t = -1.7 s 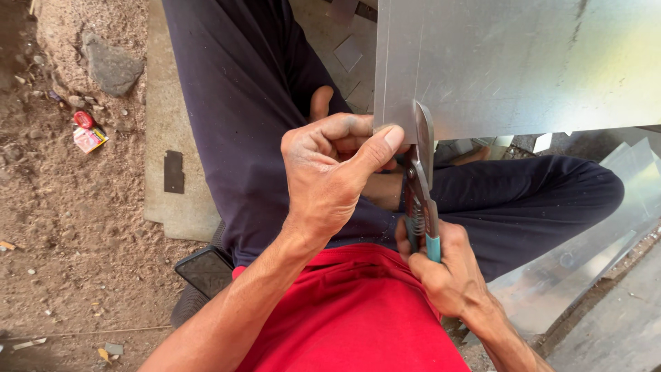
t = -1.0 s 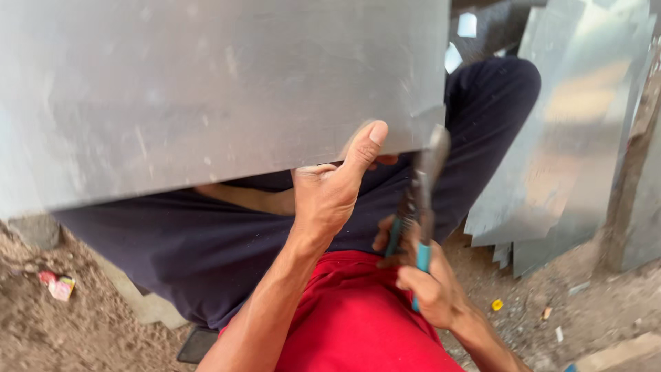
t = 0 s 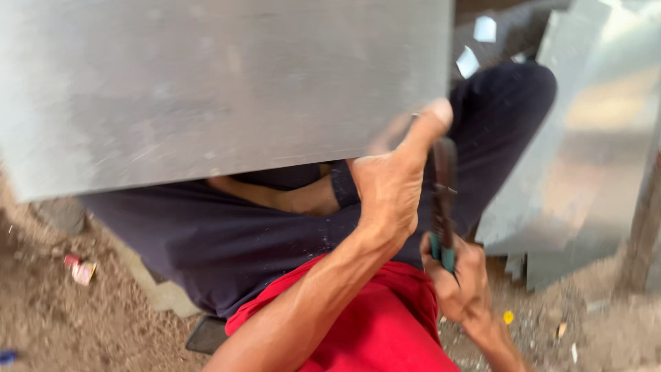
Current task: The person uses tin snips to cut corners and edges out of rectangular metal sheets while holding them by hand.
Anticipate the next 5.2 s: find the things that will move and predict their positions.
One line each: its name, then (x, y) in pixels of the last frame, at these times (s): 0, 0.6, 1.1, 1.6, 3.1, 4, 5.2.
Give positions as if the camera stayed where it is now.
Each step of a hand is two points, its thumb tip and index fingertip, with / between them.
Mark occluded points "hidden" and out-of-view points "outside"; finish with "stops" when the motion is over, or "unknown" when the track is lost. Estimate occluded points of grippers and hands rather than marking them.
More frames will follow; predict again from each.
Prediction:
tin snips with teal handles: (443, 207) (369, 204) (340, 186) (355, 186) (417, 197) (508, 245) (445, 193)
rectangular metal sheet: (227, 83) (381, 39) (349, 46) (369, 48) (128, 75) (603, 85) (589, 149)
left hand: (430, 116)/(422, 111) (248, 147)/(253, 134) (253, 148)/(261, 135) (226, 49)/(250, 99) (382, 115)/(367, 110) (557, 163)/(549, 159) (61, 131)/(59, 128)
right hand: (434, 250)/(431, 244) (380, 278)/(357, 247) (350, 270)/(328, 234) (368, 259)/(365, 253) (407, 243)/(402, 234) (474, 274)/(468, 251) (398, 244)/(392, 228)

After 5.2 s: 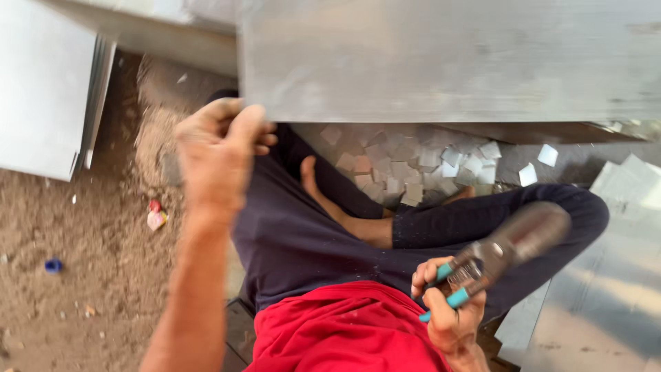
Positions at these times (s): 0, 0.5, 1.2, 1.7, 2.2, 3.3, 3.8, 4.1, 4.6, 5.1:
tin snips with teal handles: (485, 260) (371, 202) (372, 179) (451, 231) (469, 228) (437, 235) (400, 196) (401, 193) (423, 216) (479, 236)
rectangular metal sheet: (449, 57) (354, 51) (339, 52) (344, 67) (414, 101) (412, 90) (397, 86) (391, 81) (428, 79) (413, 102)
left hand: (268, 107)/(261, 105) (306, 134)/(316, 132) (314, 121)/(318, 126) (387, 133)/(395, 152) (473, 167)/(473, 168) (271, 128)/(280, 124) (346, 144)/(353, 136) (347, 142)/(354, 135) (359, 90)/(363, 121) (483, 175)/(484, 177)
right hand: (431, 292)/(430, 276) (368, 270)/(350, 237) (367, 236)/(362, 232) (427, 291)/(414, 250) (438, 282)/(428, 250) (425, 286)/(416, 285) (394, 265)/(379, 225) (396, 255)/(385, 240) (433, 277)/(412, 252) (449, 283)/(437, 246)

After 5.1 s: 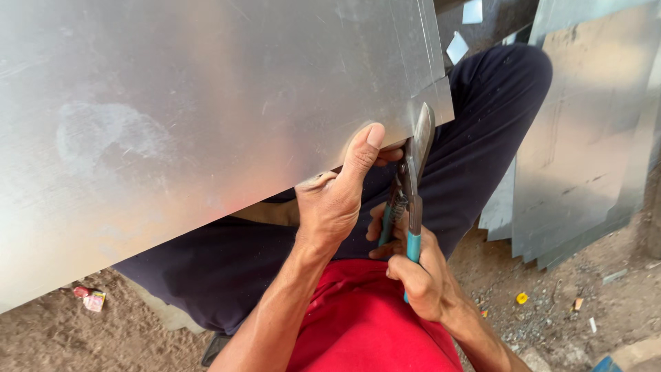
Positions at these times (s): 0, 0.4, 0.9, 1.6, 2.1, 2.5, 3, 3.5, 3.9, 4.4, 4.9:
tin snips with teal handles: (411, 188) (412, 183) (421, 198) (344, 214) (272, 200) (283, 193) (386, 205) (414, 187) (414, 183) (407, 201) (334, 207)
rectangular metal sheet: (212, 109) (227, 98) (156, 97) (90, 129) (54, 148) (39, 163) (130, 97) (289, 83) (290, 85) (143, 94) (224, 100)
left hand: (374, 135)/(382, 128) (377, 141)/(384, 133) (387, 120)/(375, 106) (147, 203)/(158, 191) (152, 207)/(159, 188) (137, 202)/(148, 193) (262, 139)/(274, 174) (399, 128)/(396, 118) (399, 130)/(396, 119) (240, 137)/(243, 138) (200, 172)/(203, 154)
right hand: (396, 264)/(373, 218) (400, 253)/(394, 247) (424, 254)/(420, 250) (365, 280)/(355, 274) (302, 284)/(276, 238) (306, 261)/(305, 259) (384, 278)/(360, 236) (398, 261)/(379, 212) (398, 248)/(389, 236) (406, 253)/(397, 247) (359, 283)/(327, 246)

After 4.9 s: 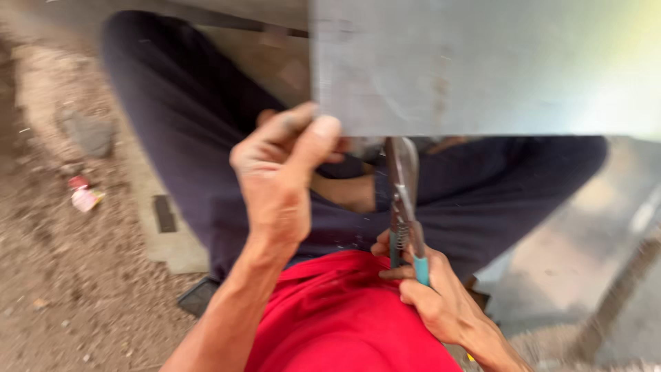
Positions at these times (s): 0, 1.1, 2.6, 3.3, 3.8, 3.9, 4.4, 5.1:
tin snips with teal handles: (406, 210) (407, 211) (466, 229) (506, 312) (514, 301) (496, 292) (489, 210) (401, 192)
rectangular metal sheet: (485, 64) (473, 59) (307, 21) outside (625, 194) stops
left hand: (333, 128)/(336, 113) (348, 54)/(355, 99) (499, 150)/(470, 125) (596, 260)/(585, 245) (617, 219)/(623, 201) (581, 26)/outside (147, 48)/(41, 6) (298, 107)/(304, 99)
right hand: (410, 290)/(382, 244) (417, 278)/(395, 253) (451, 273)/(445, 266) (496, 320)/(489, 295) (500, 311)/(490, 293) (474, 305)/(465, 286) (450, 265)/(441, 243) (402, 259)/(400, 254)

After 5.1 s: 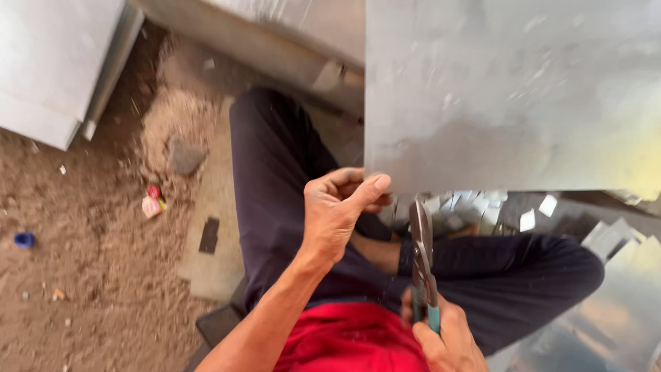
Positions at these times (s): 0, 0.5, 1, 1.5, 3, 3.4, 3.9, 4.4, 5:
tin snips with teal handles: (423, 267) (402, 230) (406, 222) (483, 297) (452, 278) (402, 245) (404, 217) (414, 239) (478, 265)
rectangular metal sheet: (516, 95) (423, 96) (410, 91) (431, 111) (377, 126) (449, 121) (401, 106) (452, 120) (470, 142)
left hand: (379, 179)/(379, 174) (370, 175)/(373, 165) (371, 147)/(373, 149) (458, 195)/(462, 204) (331, 168)/(338, 170) (367, 171)/(373, 163) (365, 166)/(369, 161) (388, 105)/(381, 133) (495, 217)/(489, 208)
right hand: (413, 328)/(413, 322) (392, 298)/(376, 250) (396, 276)/(391, 270) (448, 346)/(437, 303) (434, 319)/(429, 317) (400, 318)/(379, 278) (396, 283)/(383, 252) (415, 290)/(407, 282) (452, 313)/(444, 270)

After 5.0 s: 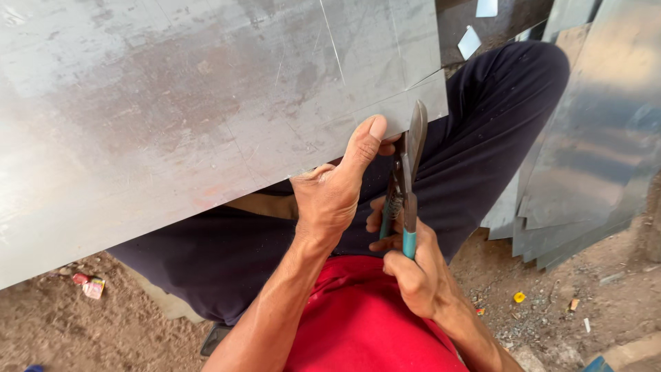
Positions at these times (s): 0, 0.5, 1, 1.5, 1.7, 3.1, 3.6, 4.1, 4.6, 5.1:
tin snips with teal handles: (406, 184) (404, 179) (420, 189) (354, 200) (291, 204) (407, 196) (413, 182) (423, 200) (343, 201) (303, 176)
rectangular metal sheet: (217, 103) (212, 111) (140, 128) (214, 57) (146, 72) (218, 94) (250, 94) (166, 111) (294, 43) (245, 56)
left hand: (380, 133)/(375, 117) (379, 131)/(374, 119) (345, 155)/(331, 129) (95, 206)/(115, 200) (114, 192)/(126, 171) (371, 133)/(374, 125) (388, 132)/(388, 124) (386, 131)/(374, 126) (187, 169)/(192, 156) (193, 163)/(201, 144)
right hand: (393, 260)/(375, 207) (386, 234)/(382, 229) (412, 245)/(406, 242) (363, 262)/(355, 255) (315, 287)/(287, 244) (392, 270)/(375, 220) (396, 242)/(389, 236) (409, 252)/(406, 247) (363, 273)/(341, 248) (324, 261)/(303, 228)

